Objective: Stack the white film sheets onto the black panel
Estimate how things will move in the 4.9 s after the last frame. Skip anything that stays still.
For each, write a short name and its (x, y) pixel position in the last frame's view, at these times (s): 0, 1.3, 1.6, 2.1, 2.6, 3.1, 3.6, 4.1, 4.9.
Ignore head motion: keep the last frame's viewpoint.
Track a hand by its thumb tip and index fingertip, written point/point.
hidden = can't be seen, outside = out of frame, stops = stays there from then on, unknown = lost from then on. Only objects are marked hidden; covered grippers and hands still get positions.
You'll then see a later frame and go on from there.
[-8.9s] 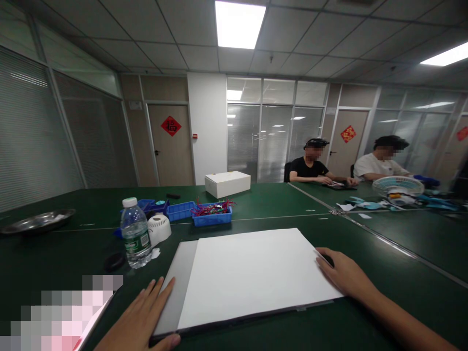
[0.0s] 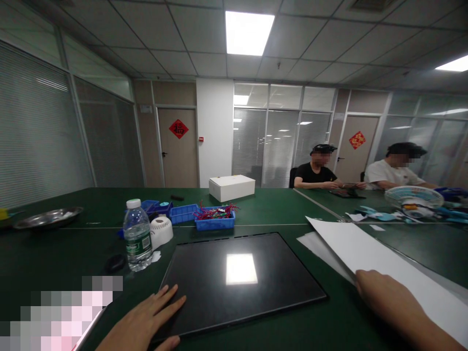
translucent film sheet: (380, 278) (380, 278) (380, 278) (380, 278) (392, 283) (356, 279) (284, 292) (262, 282) (245, 282)
left hand: (174, 339)/(182, 300) (171, 327)/(174, 293) (162, 313)/(170, 289) (166, 314)/(168, 288) (165, 319)/(168, 289) (164, 319)/(167, 288) (164, 320)/(168, 289) (163, 317)/(167, 292) (163, 314)/(169, 290)

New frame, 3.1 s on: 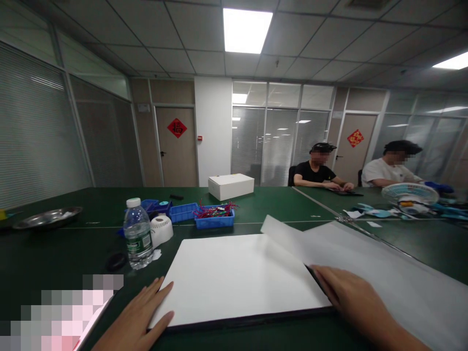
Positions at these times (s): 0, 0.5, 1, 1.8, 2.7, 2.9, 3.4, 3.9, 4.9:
translucent film sheet: (351, 271) (282, 285) (261, 277) (245, 276) (241, 276) stops
translucent film sheet: hidden (391, 274) (391, 274) (391, 274) (391, 274) (391, 274) (389, 276) (360, 277) (295, 278)
right hand: (319, 282)/(310, 272) (310, 289)/(303, 276) (307, 291)/(299, 276) (309, 290)/(300, 277) (310, 291)/(301, 279) (310, 289)/(301, 277) (346, 268)/(350, 264) unknown

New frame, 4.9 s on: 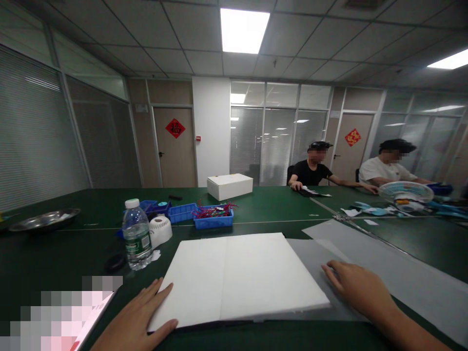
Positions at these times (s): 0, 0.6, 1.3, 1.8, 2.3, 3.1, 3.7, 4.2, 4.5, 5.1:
translucent film sheet: (292, 276) (261, 278) (239, 275) (238, 276) (225, 277) (225, 277) hidden hidden hidden hidden
translucent film sheet: (391, 267) (391, 267) (391, 267) (391, 267) (381, 269) (302, 272) (294, 272) (293, 273) (292, 272) (278, 273)
right hand: (323, 267)/(325, 269) (317, 269)/(318, 260) (310, 296)/(298, 272) (315, 284)/(302, 269) (340, 264)/(340, 257) (313, 309)/(295, 300) (315, 312)/(293, 300) (333, 258)/(338, 249) (347, 250)/(345, 256) (337, 254)/(334, 256)

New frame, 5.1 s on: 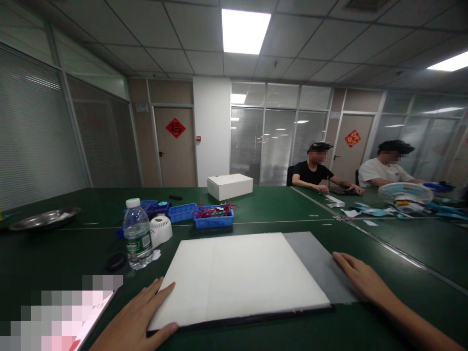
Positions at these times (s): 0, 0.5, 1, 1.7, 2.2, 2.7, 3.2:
translucent film sheet: (278, 273) (256, 274) (253, 275) (243, 275) (239, 276) (238, 273) (240, 269)
right hand: (337, 254)/(334, 257) (324, 261)/(318, 258) (326, 259)/(319, 255) (317, 268)/(308, 261) (314, 281)/(306, 262) (325, 272)/(309, 255) (317, 279)/(310, 261)

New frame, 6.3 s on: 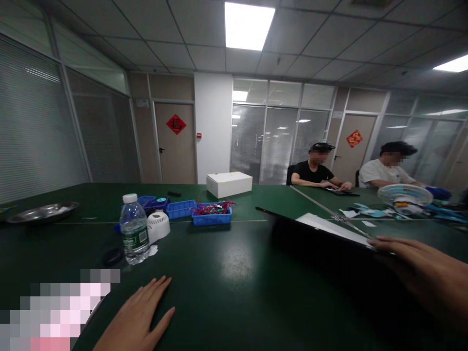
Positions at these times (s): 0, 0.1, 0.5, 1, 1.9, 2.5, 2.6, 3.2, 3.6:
black flat panel: hidden (323, 275) (257, 296) (242, 292) (233, 289) stops
opaque white film sheet: (333, 228) (333, 228) (333, 228) (370, 263) (348, 257) (373, 274) (375, 274) (308, 283) (269, 290)
left hand: (172, 307)/(168, 281) (170, 299)/(168, 279) (152, 278)/(162, 270) (175, 326)/(188, 292) (170, 313)/(179, 286) (169, 312)/(179, 286) (170, 311)/(180, 285) (168, 312)/(178, 286) (169, 313)/(180, 281)

